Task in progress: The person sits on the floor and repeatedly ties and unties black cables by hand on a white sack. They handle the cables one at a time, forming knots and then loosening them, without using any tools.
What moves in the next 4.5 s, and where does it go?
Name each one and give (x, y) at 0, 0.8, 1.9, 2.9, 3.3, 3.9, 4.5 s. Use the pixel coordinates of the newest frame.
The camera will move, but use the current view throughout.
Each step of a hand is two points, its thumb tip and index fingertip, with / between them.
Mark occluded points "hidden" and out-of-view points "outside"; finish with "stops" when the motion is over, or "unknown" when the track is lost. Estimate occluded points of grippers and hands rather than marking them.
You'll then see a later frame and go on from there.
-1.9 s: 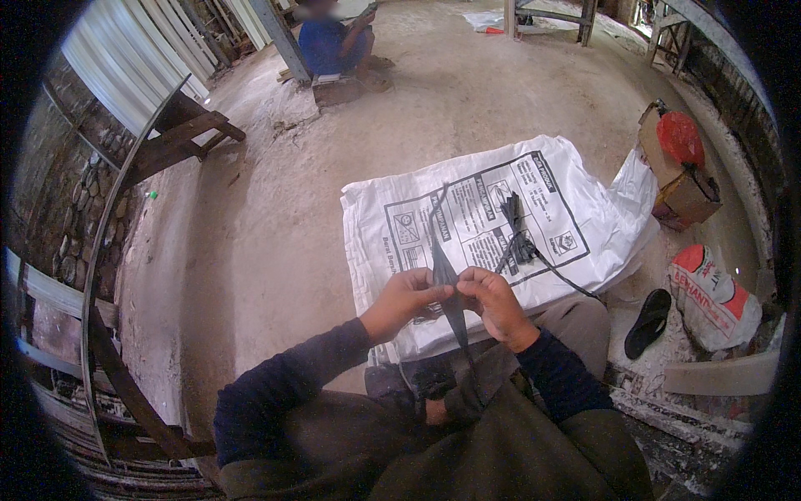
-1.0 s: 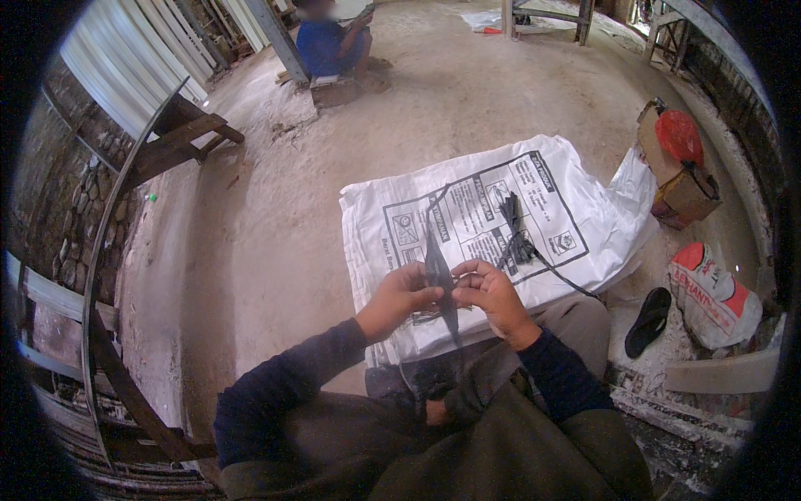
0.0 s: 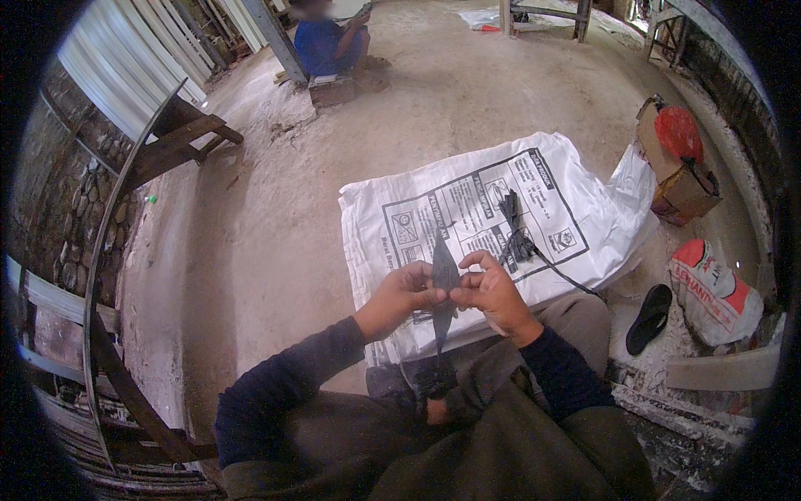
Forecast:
black plastic cord strip: (444, 286) (444, 290) (118, 317) (443, 293) (444, 293) (445, 297) (323, 285)
left hand: (444, 294)/(442, 281) (446, 299)/(448, 293) (80, 284)/(78, 282) (440, 304)/(432, 303) (443, 308)/(435, 305) (444, 313)/(442, 304) (268, 288)/(284, 271)
right hand: (453, 294)/(461, 265) (456, 297)/(467, 276) (505, 265)/(510, 249) (449, 306)/(449, 301) (453, 306)/(457, 301) (450, 311)/(457, 303) (479, 279)/(488, 277)

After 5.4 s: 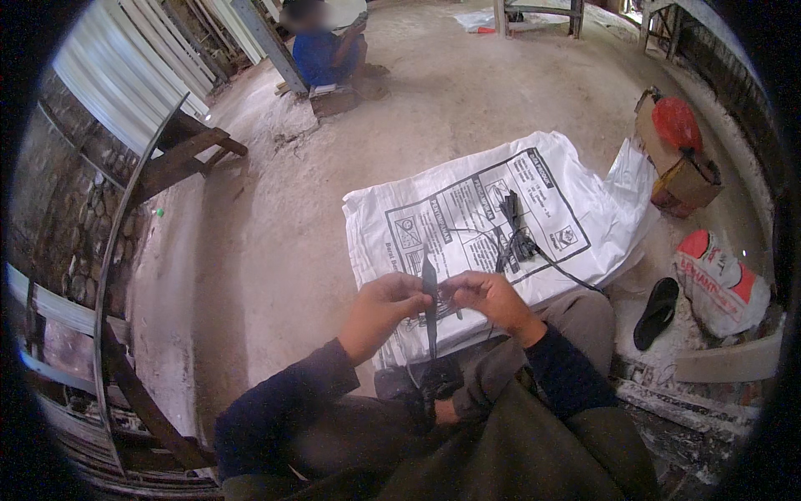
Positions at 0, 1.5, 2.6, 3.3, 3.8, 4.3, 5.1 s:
black plastic cord strip: (431, 296) (443, 292) (399, 311) (456, 274) (478, 237) (427, 218) (440, 257)
left hand: (424, 297)/(424, 292) (422, 302)/(426, 298) (410, 319)/(414, 309) (388, 291)/(393, 283) (379, 287)/(382, 284) (410, 288)/(417, 291) (433, 306)/(436, 299)
right hand: (455, 293)/(448, 284) (464, 296)/(470, 291) (483, 267)/(488, 228) (544, 246)/(534, 265) (587, 228)/(569, 188) (461, 288)/(460, 291) (441, 306)/(442, 302)

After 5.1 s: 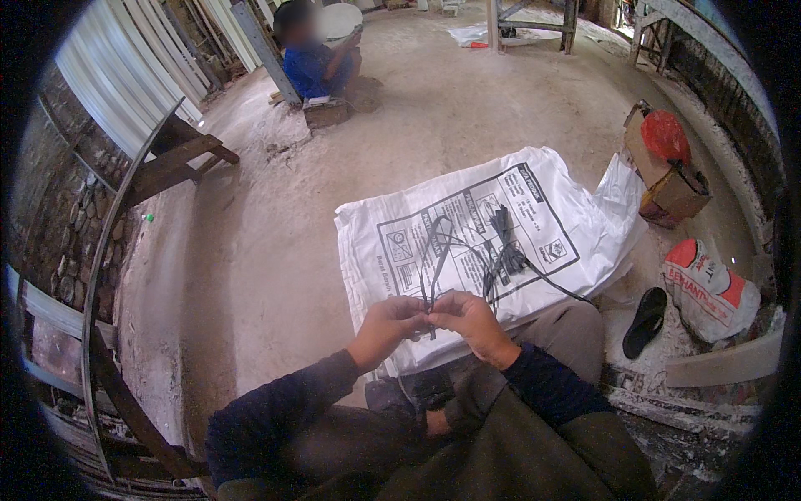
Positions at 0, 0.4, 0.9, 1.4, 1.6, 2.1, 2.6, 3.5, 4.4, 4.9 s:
black plastic cord strip: (433, 269) (412, 275) (407, 277) (406, 278) (414, 270) (434, 308) (438, 308) stops
left hand: (427, 317)/(428, 310) (427, 312)/(431, 314) (418, 300)/(424, 310) (417, 300)/(425, 308) (418, 299)/(423, 308) (432, 315)/(427, 311) (433, 328)/(428, 311) (436, 323)/(422, 282) (430, 311)/(422, 298) (433, 314)/(432, 304)
right hand: (433, 317)/(434, 313) (434, 319)/(437, 313) (436, 322)/(431, 312) (435, 321)/(433, 314) (438, 311)/(433, 315) (442, 321)/(440, 315) (440, 314)/(437, 312) (440, 317)/(435, 313) (446, 309)/(435, 306) (447, 307)/(438, 303)

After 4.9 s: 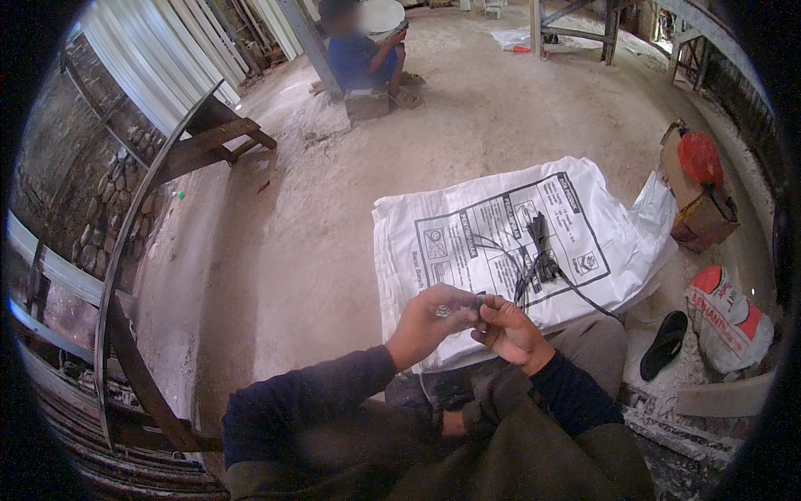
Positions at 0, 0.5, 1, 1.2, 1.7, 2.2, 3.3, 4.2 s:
black plastic cord strip: (478, 307) (470, 303) (468, 301) (467, 306) (485, 302) (481, 300) (458, 281) (453, 294)
left hand: (467, 314)/(467, 304) (461, 307)/(459, 304) (452, 288)/(449, 288) (452, 295)/(449, 289) (469, 334)/(474, 300) (444, 313)/(452, 290) (434, 290)/(429, 273) (425, 279)/(417, 276)
right hand: (482, 308)/(473, 304) (474, 312)/(468, 305) (478, 314)/(473, 305) (473, 323)/(471, 311) (483, 307)/(484, 302) (509, 288)/(500, 278) (494, 308)/(493, 302) (512, 318)/(500, 321)

